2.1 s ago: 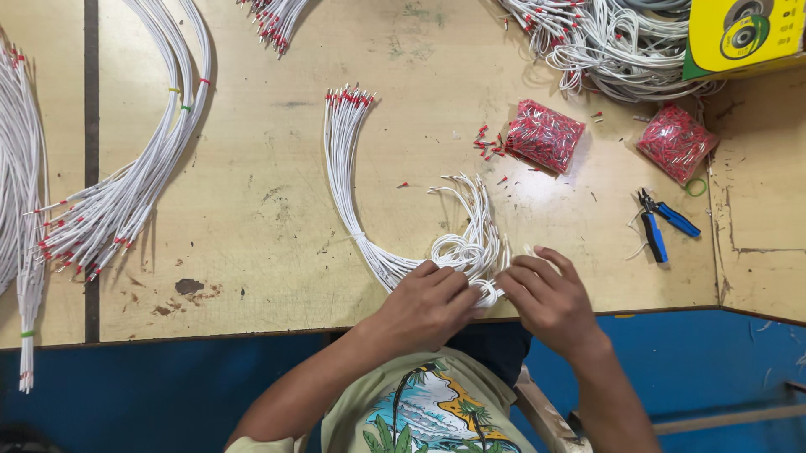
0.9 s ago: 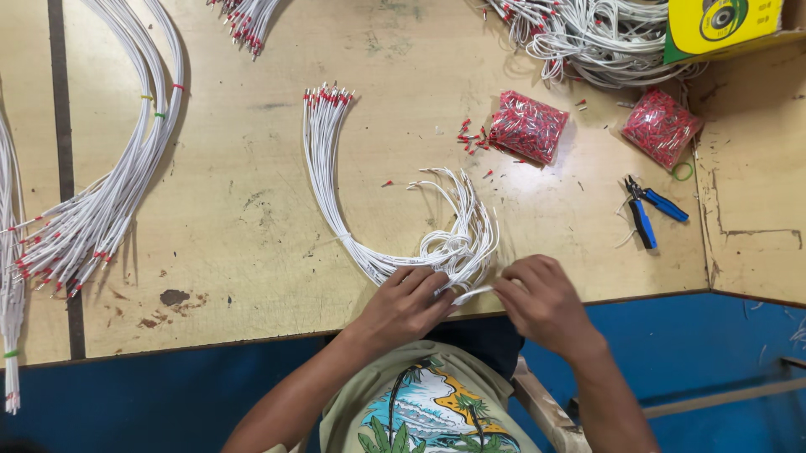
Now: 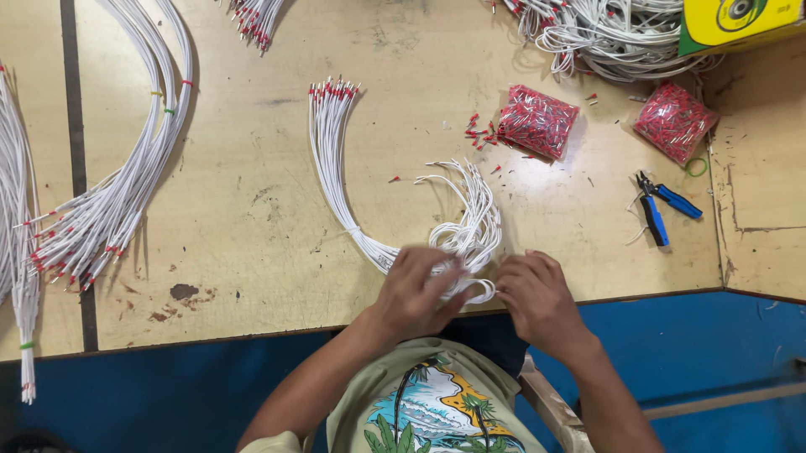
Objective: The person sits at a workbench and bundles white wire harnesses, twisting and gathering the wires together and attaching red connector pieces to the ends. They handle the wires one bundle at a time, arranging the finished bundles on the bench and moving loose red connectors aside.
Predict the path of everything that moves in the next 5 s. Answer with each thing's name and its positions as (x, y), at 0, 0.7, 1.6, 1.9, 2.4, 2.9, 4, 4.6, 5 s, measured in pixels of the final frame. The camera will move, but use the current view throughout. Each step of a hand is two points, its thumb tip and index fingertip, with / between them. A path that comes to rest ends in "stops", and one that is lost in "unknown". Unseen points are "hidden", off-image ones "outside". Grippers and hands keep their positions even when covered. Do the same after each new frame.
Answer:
white wire bundle with red tips and looped ends: (393, 258) (403, 256) (406, 258) (407, 258) (410, 255) (410, 256) (405, 248) (425, 256) (432, 255)
left hand: (470, 291)/(468, 269) (442, 304)/(454, 291) (470, 301)/(473, 283) (464, 304)/(449, 279) (449, 298)/(443, 277) (447, 306)/(460, 281) (455, 295)/(457, 266) (438, 260)/(430, 243) (450, 261)/(449, 246)
right hand: (503, 292)/(502, 283) (509, 307)/(512, 298) (496, 307)/(496, 290) (498, 300)/(500, 291) (476, 311)/(475, 290) (488, 314)/(477, 303) (512, 295)/(510, 279) (522, 269)/(519, 263) (517, 277)/(510, 253)

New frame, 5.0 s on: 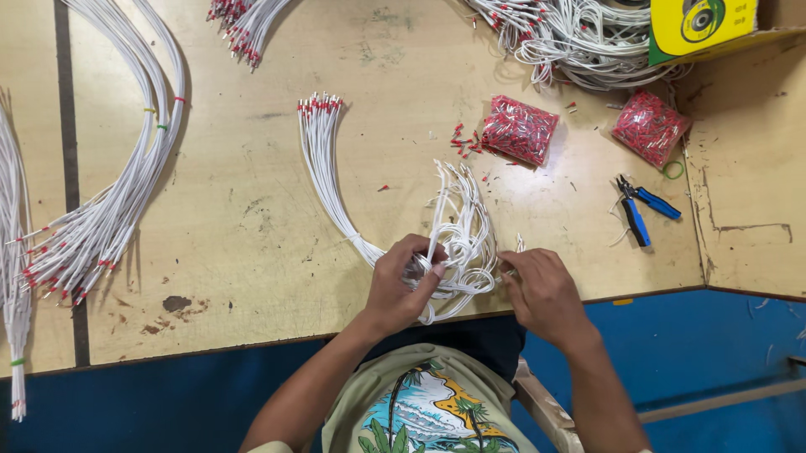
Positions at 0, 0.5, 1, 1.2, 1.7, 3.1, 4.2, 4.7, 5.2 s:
white wire bundle with red tips and looped ends: (422, 262) (388, 262) (356, 250) (353, 248) (362, 254) (377, 260) (379, 260) (385, 263) (385, 264)
left hand: (439, 267)/(438, 252) (443, 293)/(460, 271) (415, 277)/(423, 260) (409, 284)/(417, 267) (472, 270)/(475, 261) (495, 269)/(492, 263) (499, 290)/(496, 280) (500, 306)/(498, 301) (472, 344)/(466, 338)
right hand: (506, 281)/(499, 258) (488, 283)/(488, 257) (435, 276)/(446, 253) (441, 270)/(446, 255) (495, 261)/(467, 241) (524, 250)/(519, 254) (521, 268)/(516, 272) (520, 308)/(522, 298) (503, 351)/(511, 341)

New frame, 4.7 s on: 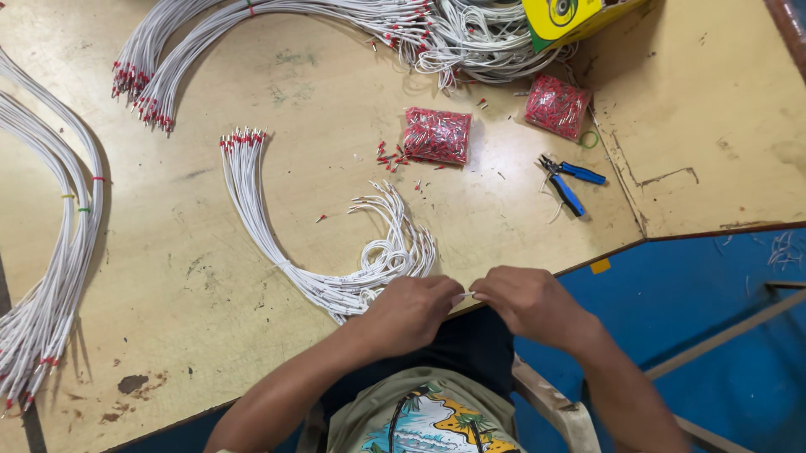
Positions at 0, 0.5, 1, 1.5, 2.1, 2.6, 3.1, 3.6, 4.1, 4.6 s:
white wire bundle with red tips and looped ends: (340, 291) (343, 291) (339, 291) (357, 294) (363, 290) (363, 290) (358, 299) (342, 315) (347, 311) (353, 311)
open clear bag of red connectors: (436, 136) (436, 136) (436, 136) (436, 136) (436, 140) (444, 149) (440, 154) (440, 154) (439, 160) (445, 166)
left hand: (459, 305)/(456, 301) (443, 349)/(436, 344) (399, 369)/(398, 363) (383, 200)/(397, 206) (376, 178)/(391, 182) (400, 187)/(407, 183) (375, 207)/(372, 204) (343, 208)/(345, 209) (374, 168)/(386, 175) (385, 173)/(394, 179)
right hand: (481, 302)/(480, 292) (475, 347)/(481, 336) (519, 323)/(513, 322) (543, 156)/(556, 126) (442, 167)/(457, 120) (444, 165)/(453, 141) (435, 154)/(440, 143) (430, 153)/(436, 140) (437, 161)/(447, 137) (446, 156)/(452, 142)

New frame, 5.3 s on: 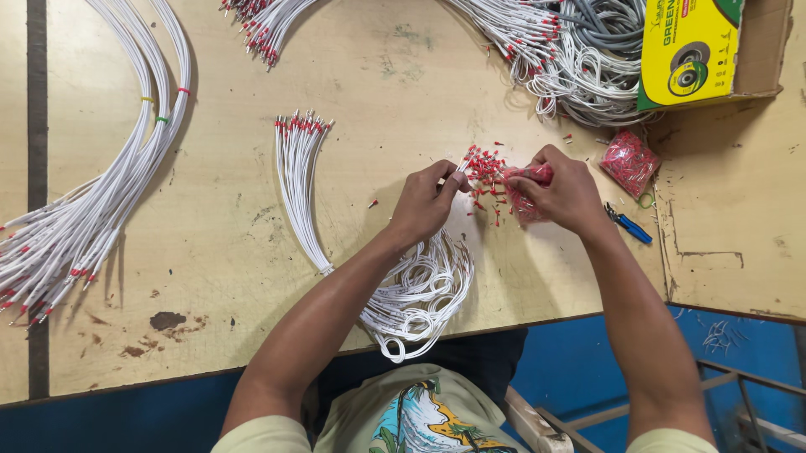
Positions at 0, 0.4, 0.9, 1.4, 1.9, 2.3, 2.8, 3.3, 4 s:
open clear bag of red connectors: (529, 193) (526, 198) (526, 197) (528, 198) (517, 206) (525, 198) (531, 198) (525, 207) (527, 204)
right hand: (514, 188)/(535, 173) (509, 203)/(530, 185) (515, 196)/(517, 176) (514, 190)/(521, 180) (515, 217)/(517, 180) (520, 200)/(528, 190) (530, 196)/(520, 186) (523, 206)/(520, 193) (517, 214)/(532, 186)

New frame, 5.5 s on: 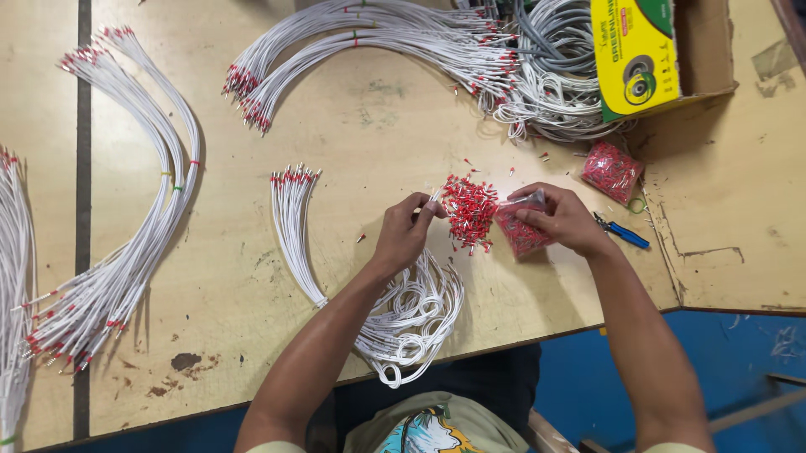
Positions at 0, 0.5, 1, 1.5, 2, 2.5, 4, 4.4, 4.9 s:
open clear bag of red connectors: (523, 224) (561, 216) stops
pile of loose red connectors: (469, 209) (469, 209) (469, 196) (467, 198) (465, 200) (482, 195) (464, 196) (455, 196) (482, 190)
left hand: (435, 201)/(440, 209) (431, 199)/(438, 207) (434, 196)/(439, 199) (458, 231)/(455, 228) (470, 264)/(479, 255) (457, 230)/(463, 217) (424, 183)/(434, 178) (417, 180)/(427, 176) (410, 174)/(421, 170)
right hand: (514, 214)/(509, 200) (562, 189)/(570, 165) (450, 240)/(443, 224) (439, 203)/(437, 190) (361, 238)/(349, 225) (412, 204)/(409, 195) (473, 168)/(488, 140) (450, 164)/(459, 140) (422, 182)/(421, 170)

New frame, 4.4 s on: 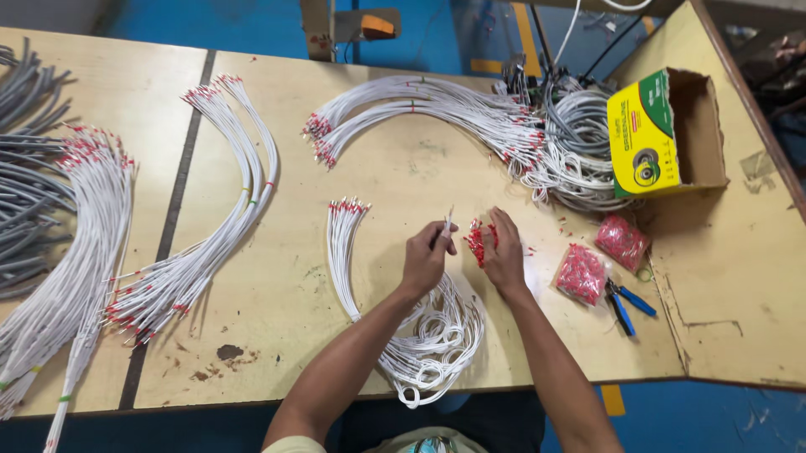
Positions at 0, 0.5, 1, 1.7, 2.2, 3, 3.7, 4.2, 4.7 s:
white wire bundle with red tips and looped ends: (408, 350) (404, 345) (403, 347) (401, 349) (397, 352) (393, 341) (388, 346) stops
pile of loose red connectors: (481, 243) (506, 241) (488, 245) stops
left hand: (451, 225)/(460, 222) (445, 219)/(454, 217) (444, 223)/(452, 221) (447, 233)/(453, 230) (447, 237)/(454, 234) (434, 221)/(442, 217) (456, 248)/(460, 239) stops
right hand: (480, 215)/(489, 197) (454, 227)/(454, 217) (536, 241)/(534, 230) (508, 258)/(522, 237) (495, 226)/(516, 205) (442, 262)/(442, 248) (507, 245)/(509, 244) (485, 274)/(496, 268) (483, 269)/(480, 269)

